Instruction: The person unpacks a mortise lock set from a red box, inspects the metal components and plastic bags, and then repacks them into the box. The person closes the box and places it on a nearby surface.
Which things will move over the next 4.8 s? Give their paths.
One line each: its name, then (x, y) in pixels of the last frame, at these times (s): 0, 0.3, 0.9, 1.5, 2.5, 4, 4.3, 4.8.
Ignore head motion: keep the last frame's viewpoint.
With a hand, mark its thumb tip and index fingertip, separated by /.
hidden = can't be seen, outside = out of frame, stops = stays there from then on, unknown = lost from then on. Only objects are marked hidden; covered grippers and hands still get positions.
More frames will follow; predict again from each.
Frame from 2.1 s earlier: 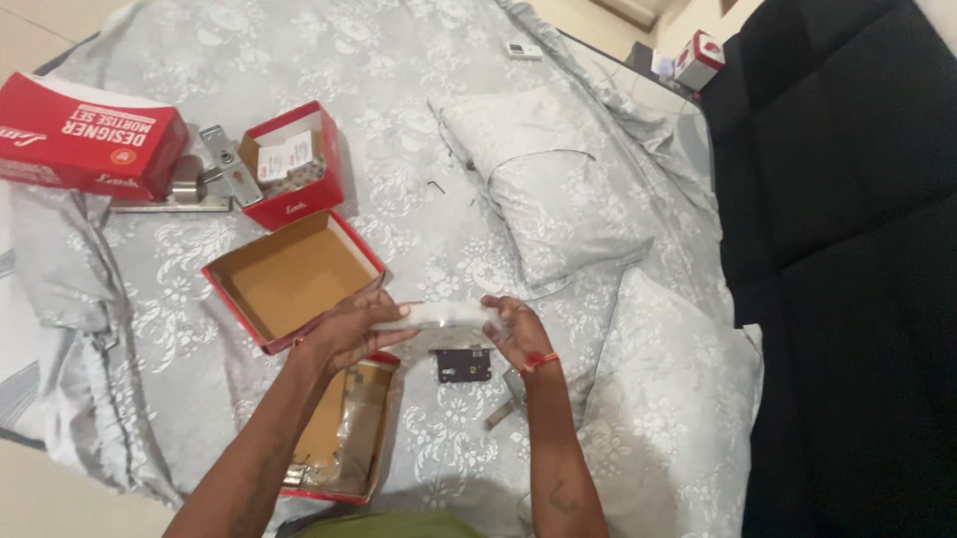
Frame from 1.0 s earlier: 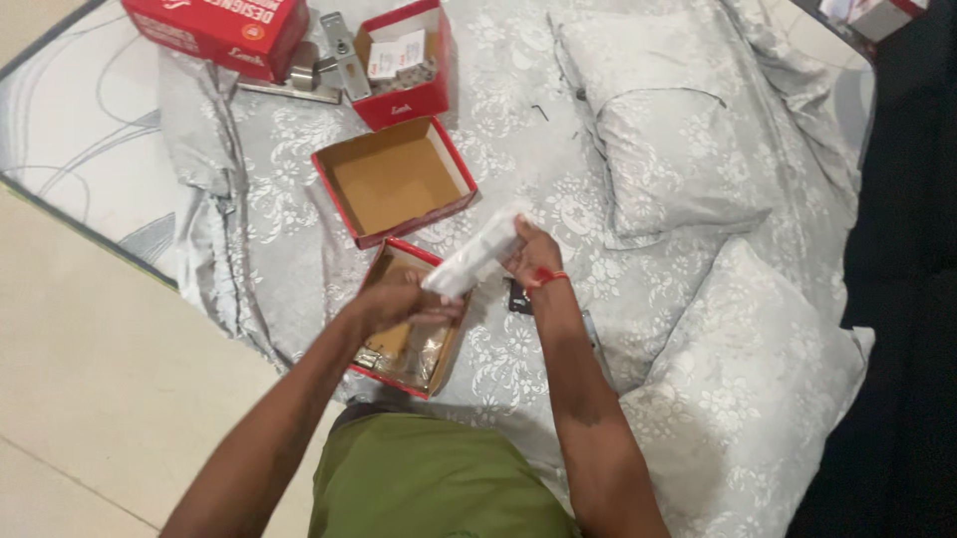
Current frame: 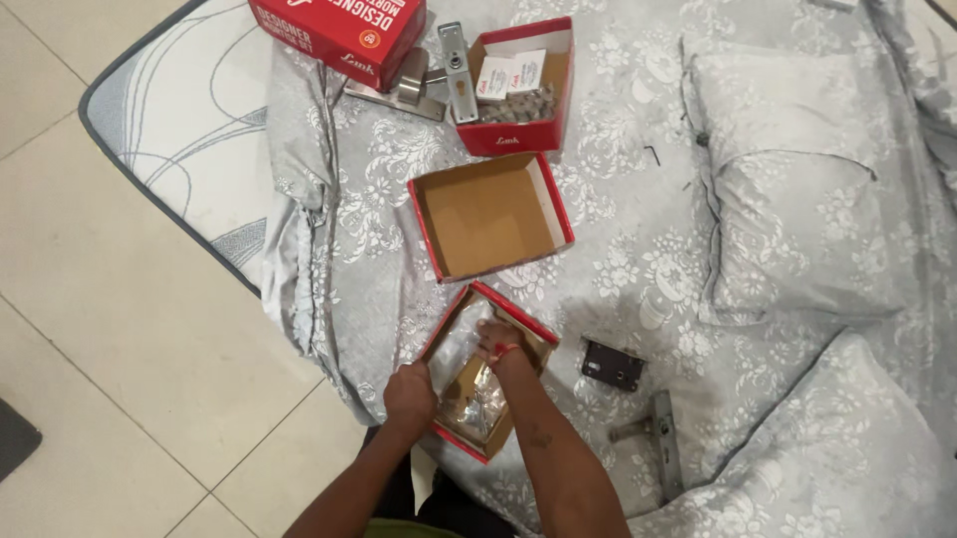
plastic-wrapped metal plate: (456, 341) (452, 330) (448, 338) (441, 339) (430, 348) (443, 334) stops
black mortise lock body: (612, 365) (612, 365) (612, 365) (612, 365) (612, 365) (588, 361) (577, 364) (581, 398)
left hand: (422, 379)/(421, 378) (433, 386)/(435, 386) (457, 405)/(435, 390) (447, 409)/(436, 405) (441, 402)/(435, 404) (566, 388)/(561, 385) (563, 383)/(564, 369) (569, 405)/(575, 393)
right hand: (479, 320)/(484, 314) (482, 309)/(484, 303) (468, 344)/(467, 307) (433, 346)/(462, 296) (434, 354)/(456, 308) (596, 394)/(605, 394) (597, 388)/(606, 378) (574, 419)/(563, 417)

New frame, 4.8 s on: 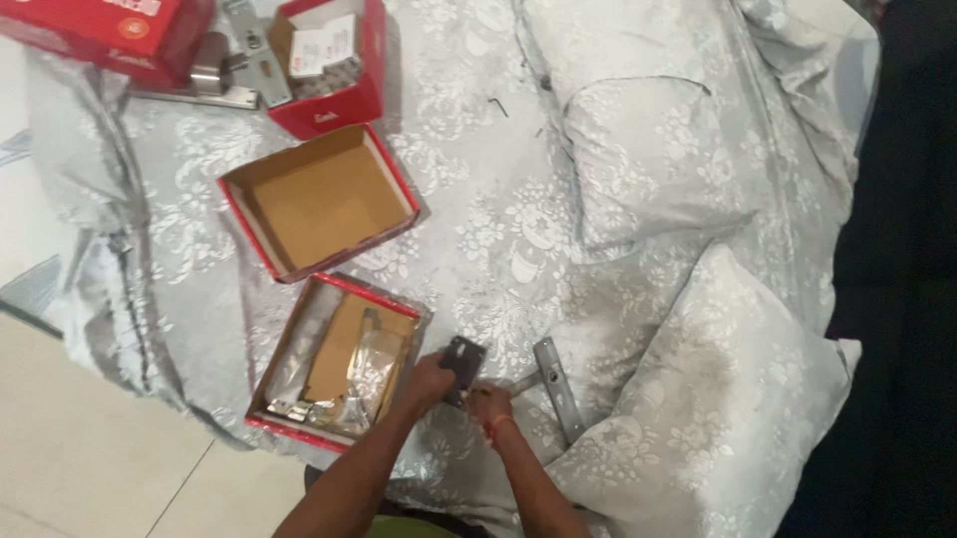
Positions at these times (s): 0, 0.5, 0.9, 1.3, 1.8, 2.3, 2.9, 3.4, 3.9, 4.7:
black mortise lock body: (461, 366) (460, 365) (351, 350) (329, 369) (334, 365) (331, 359) (320, 363) (319, 355) stops
left hand: (447, 377)/(455, 363) (437, 382)/(444, 368) (307, 383)/(331, 351) (286, 391)/(309, 370) (306, 392)/(313, 366) (305, 400)/(312, 373) (308, 401)/(316, 376) (360, 412)/(367, 387) (428, 387)/(439, 365) (428, 353)/(444, 353)
right hand: (463, 387)/(454, 387) (469, 393)/(461, 393) (361, 376)/(368, 370) (336, 396)/(343, 387) (347, 393)/(345, 389) (335, 405)/(337, 390) (338, 403)/(341, 371) (448, 392)/(443, 381) (440, 349)/(441, 330) (437, 353)/(433, 346)

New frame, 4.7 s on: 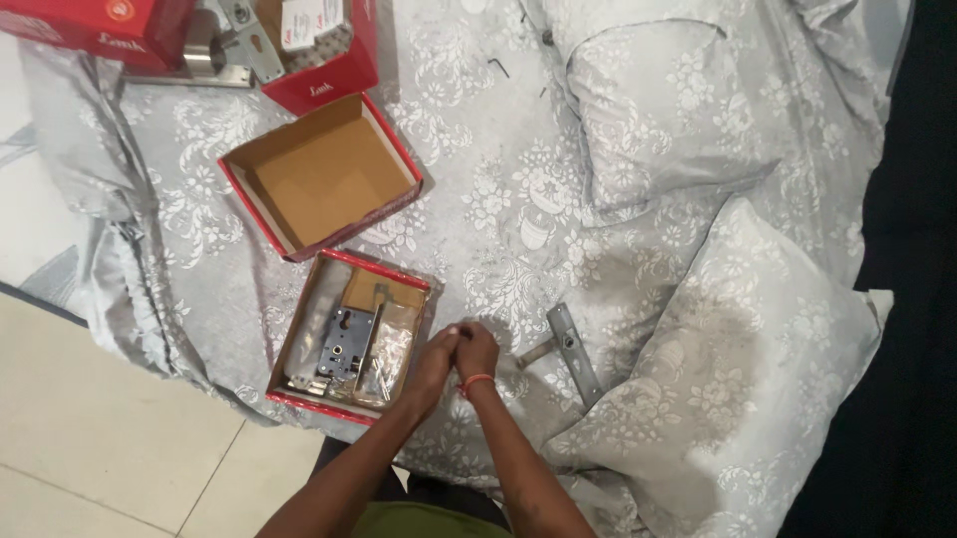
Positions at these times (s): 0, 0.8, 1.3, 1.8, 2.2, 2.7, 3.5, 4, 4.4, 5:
black allen key: (499, 66) (499, 66) (499, 66) (499, 66) (519, 66) (503, 115) (364, 342) (349, 304) stops
left hand: (452, 333)/(468, 333) (413, 326)/(433, 331) (492, 213)/(486, 208) (507, 132)/(503, 122) (517, 90)/(516, 85) (498, 122)/(507, 124) (358, 341)/(364, 341) (341, 345)/(341, 324) (416, 309)/(421, 291) (505, 170)/(510, 155)
right hand: (462, 333)/(458, 326) (425, 331)/(420, 324) (539, 229)/(544, 210) (552, 144)/(557, 130) (536, 88)/(532, 75) (507, 137)/(508, 134) (370, 347)/(375, 345) (389, 321)/(371, 304) (442, 304)/(432, 293) (552, 147)/(558, 128)

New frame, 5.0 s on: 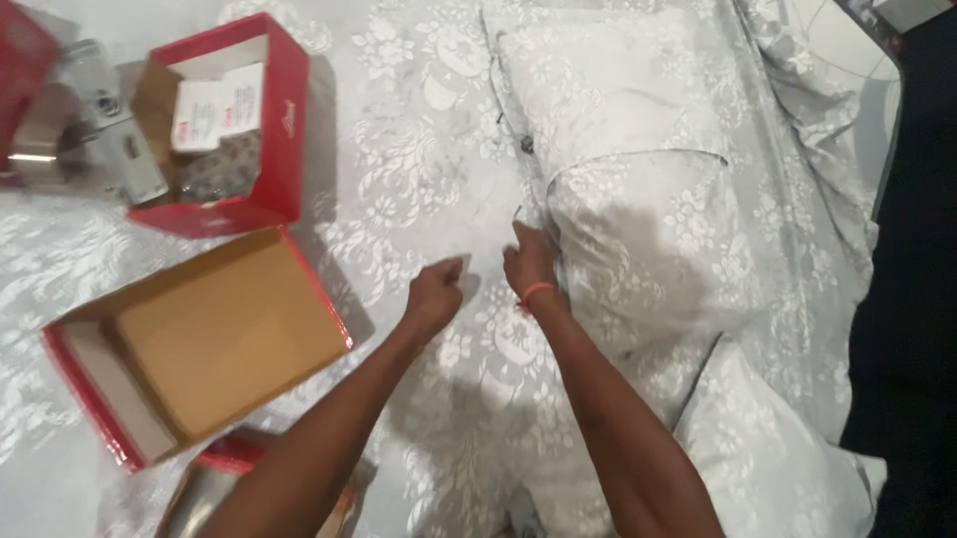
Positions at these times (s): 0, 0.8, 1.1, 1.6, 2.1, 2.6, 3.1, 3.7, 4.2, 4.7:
small round metal fitting: (528, 145) (509, 120) (494, 193) (466, 326) (436, 474) stops
small screw: (517, 211) (517, 211) (517, 211) (517, 211) (517, 211) (517, 211) (517, 211) (517, 211) (517, 211) (452, 419)
small screw: (499, 118) (499, 118) (499, 118) (499, 118) (499, 118) (454, 287) (412, 440) (310, 425) hidden hidden
left hand: (453, 287)/(460, 263) (497, 124)/(497, 128) (484, 204)/(484, 203) (439, 412)/(446, 384) outside/(424, 496) (420, 481)/(419, 451) (391, 501)/(393, 459) outside/(242, 499) (395, 513)/(402, 467) (450, 441)/(453, 424)
right hand: (510, 248)/(518, 224) (513, 125)/(510, 119) (498, 208)/(494, 200) (442, 423)/(451, 387) outside/(432, 503) (442, 463)/(434, 455) (410, 497)/(407, 491) (286, 530)/(261, 508) (482, 419)/(477, 409) (455, 418)/(453, 409)

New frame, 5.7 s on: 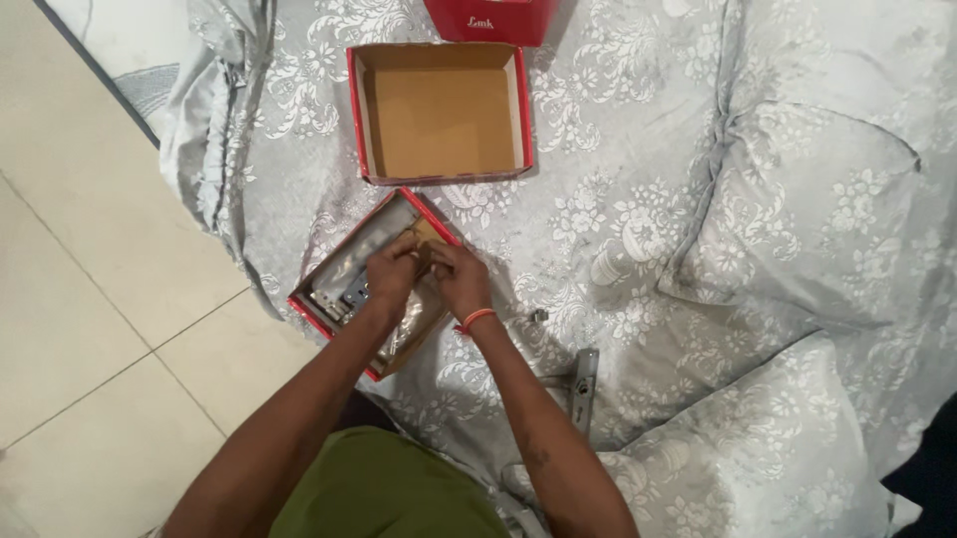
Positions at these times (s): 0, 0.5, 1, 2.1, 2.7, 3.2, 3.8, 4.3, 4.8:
small round metal fitting: (538, 315) (538, 315) (538, 315) (538, 315) (483, 342) (470, 316) (436, 299) (435, 234) (428, 236)
left hand: (415, 254)/(419, 239) (508, 289)/(519, 271) (526, 276)/(532, 271) (402, 263)/(406, 249) (478, 348)/(485, 331) (457, 332)/(465, 309) (414, 306)/(420, 300) (408, 253)/(419, 236) (419, 281)/(429, 274)
right hand: (439, 267)/(431, 243) (586, 259)/(594, 233) (558, 274)/(557, 276) (466, 271)/(464, 256) (491, 349)/(490, 339) (480, 330)/(472, 320) (432, 314)/(432, 308) (434, 289)/(444, 259) (478, 311)/(484, 291)

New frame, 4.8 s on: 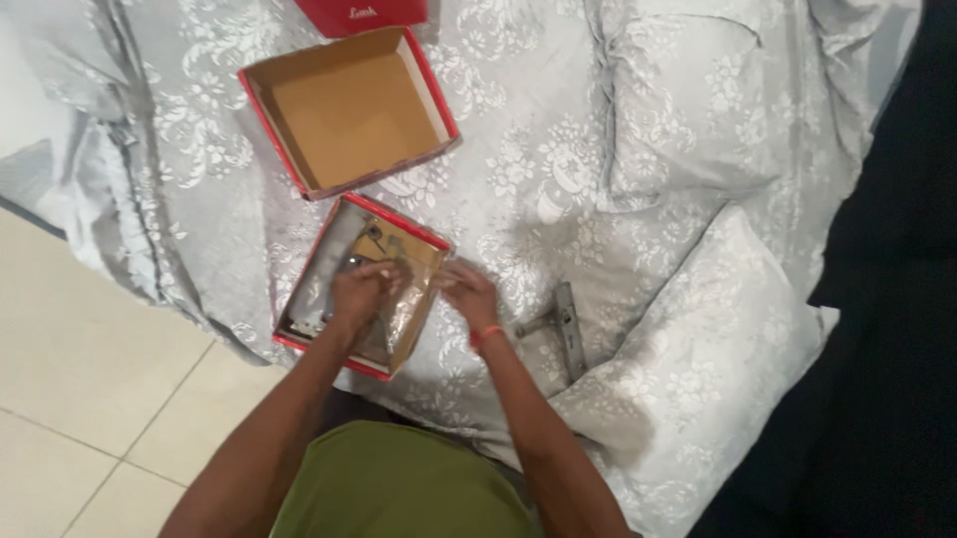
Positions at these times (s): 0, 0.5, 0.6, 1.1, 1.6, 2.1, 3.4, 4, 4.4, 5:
steel lever door handle with backplate: (570, 330) (574, 332) (577, 337) (580, 337) (586, 335) (534, 356) (374, 309) (372, 292) (369, 283) (364, 283)
left hand: (387, 276)/(394, 267) (451, 330)/(460, 299) (464, 342)/(473, 315) (475, 368)/(487, 347) (481, 375)/(489, 362) (516, 368)/(511, 355) (360, 328)/(361, 296) (357, 325)/(363, 293) (345, 341)/(347, 313) (345, 340)/(340, 289)
right hand: (449, 285)/(449, 266) (560, 360)/(571, 341) (559, 362)/(571, 342) (503, 361)/(504, 339) (591, 370)/(596, 360) (552, 388)/(543, 379) (379, 344)/(367, 327) (373, 326)/(378, 304) (391, 324)/(388, 301) (423, 312)/(430, 298)

